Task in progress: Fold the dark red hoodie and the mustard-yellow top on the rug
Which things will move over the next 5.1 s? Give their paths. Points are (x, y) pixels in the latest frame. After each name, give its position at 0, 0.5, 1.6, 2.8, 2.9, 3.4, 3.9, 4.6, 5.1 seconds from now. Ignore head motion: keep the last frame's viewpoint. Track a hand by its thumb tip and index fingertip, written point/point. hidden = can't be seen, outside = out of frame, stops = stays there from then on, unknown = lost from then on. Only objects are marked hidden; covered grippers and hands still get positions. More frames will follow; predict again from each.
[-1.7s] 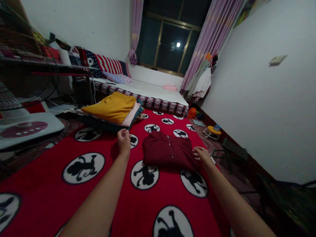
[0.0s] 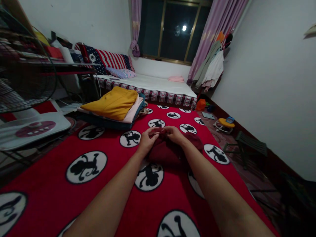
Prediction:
left hand: (158, 134)/(158, 128) (160, 163)/(163, 159) (155, 158)/(150, 161) (176, 144)/(174, 135) (174, 140)/(172, 132) (165, 144)/(165, 138) (165, 143)/(163, 144) (162, 137)/(163, 135) (162, 138)/(167, 128)
right hand: (166, 134)/(161, 130) (163, 129)/(163, 129) (155, 128)/(156, 128) (182, 143)/(182, 135) (184, 142)/(184, 135) (185, 139)/(182, 138) (169, 133)/(167, 132) (181, 135)/(179, 128) (184, 139)/(179, 129)

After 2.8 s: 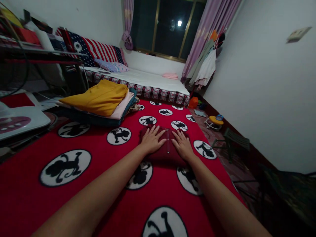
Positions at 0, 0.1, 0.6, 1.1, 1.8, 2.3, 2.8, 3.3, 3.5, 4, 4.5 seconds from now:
left hand: (166, 140)/(165, 131) (164, 136)/(163, 128) (155, 140)/(156, 134) (155, 140)/(153, 141) (152, 134)/(153, 131) (153, 134)/(158, 125) (162, 132)/(166, 122) (156, 137)/(163, 138) (152, 140)/(160, 140) (154, 126)/(161, 123) (164, 139)/(165, 130)
right hand: (173, 139)/(173, 131) (175, 138)/(175, 131) (176, 135)/(173, 134) (160, 130)/(158, 129) (172, 131)/(170, 125) (175, 136)/(170, 126) (174, 135)/(166, 125) (181, 140)/(177, 139) (184, 144)/(178, 141) (191, 129)/(188, 123) (169, 136)/(170, 132)

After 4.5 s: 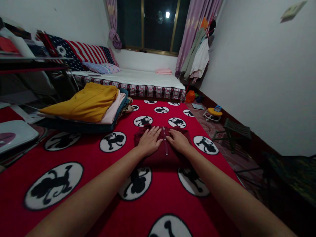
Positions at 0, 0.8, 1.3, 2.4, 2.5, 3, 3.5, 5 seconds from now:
dark red hoodie: (164, 146) (163, 145) (163, 143) (194, 111) (192, 103) (176, 110) stops
left hand: (162, 139)/(161, 129) (142, 148)/(133, 130) (157, 164)/(160, 152) (153, 143)/(155, 140) stops
right hand: (166, 136)/(167, 131) (185, 142)/(191, 136) (172, 138)/(176, 136) (197, 108)/(197, 114) (193, 100)/(195, 105) (168, 113)/(172, 107) (164, 110)/(166, 106) (167, 107)/(168, 106)

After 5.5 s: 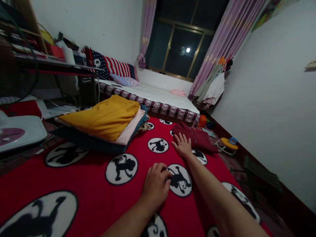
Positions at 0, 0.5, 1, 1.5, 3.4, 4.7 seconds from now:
mustard-yellow top: (106, 117) (106, 117) (113, 116) (141, 158) outside outside
left hand: (168, 180)/(173, 178) (164, 176)/(170, 170) (99, 116)/(99, 114) (98, 210)/(98, 219) (70, 195)/(71, 185) (52, 164)/(47, 162)
right hand: (172, 140)/(175, 134) (167, 167)/(169, 156) (167, 173)/(170, 161) (198, 169)/(190, 161) (241, 193)/(241, 185) (250, 227)/(242, 216)

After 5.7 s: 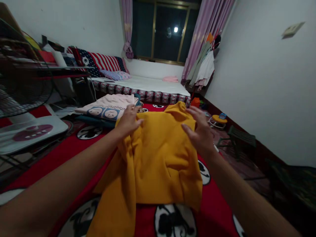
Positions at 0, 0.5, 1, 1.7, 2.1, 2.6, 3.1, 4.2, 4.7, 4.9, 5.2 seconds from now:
mustard-yellow top: (158, 155) (158, 152) (158, 152) (157, 152) (155, 157) (156, 151) (159, 176) (160, 165) (152, 165) (157, 166) (161, 173)
left hand: (144, 119)/(143, 109) (152, 148)/(151, 140) (147, 148)/(151, 147) (83, 145)/(89, 141) (101, 196)/(116, 181) (108, 172)/(113, 174) (101, 216)/(112, 204) (159, 145)/(160, 138) (151, 126)/(146, 124) (159, 141)/(158, 140) (156, 168)/(161, 154)

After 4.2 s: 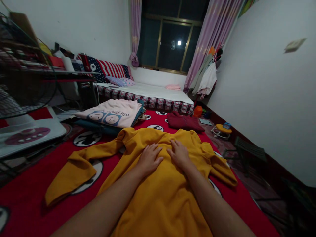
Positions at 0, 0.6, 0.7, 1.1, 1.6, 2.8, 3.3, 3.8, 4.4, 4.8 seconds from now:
mustard-yellow top: (162, 181) (154, 181) (160, 184) (164, 193) (163, 195) (164, 175) (164, 173) (160, 175) (159, 182) (159, 182)
left hand: (162, 157)/(163, 149) (154, 135)/(148, 132) (162, 152)/(161, 151) (159, 188)/(164, 169) (161, 169)/(153, 156) (153, 141)/(153, 138) (159, 138)/(153, 131) (160, 139)/(156, 134) (161, 153)/(161, 144) (156, 156)/(155, 146)
right hand: (171, 146)/(172, 139) (174, 145)/(173, 142) (184, 141)/(182, 138) (181, 142)/(176, 143) (175, 146)/(174, 150) (187, 139)/(195, 134) (190, 135)/(191, 131) (174, 143)/(174, 136) (170, 159)/(171, 147) (169, 153)/(169, 147)

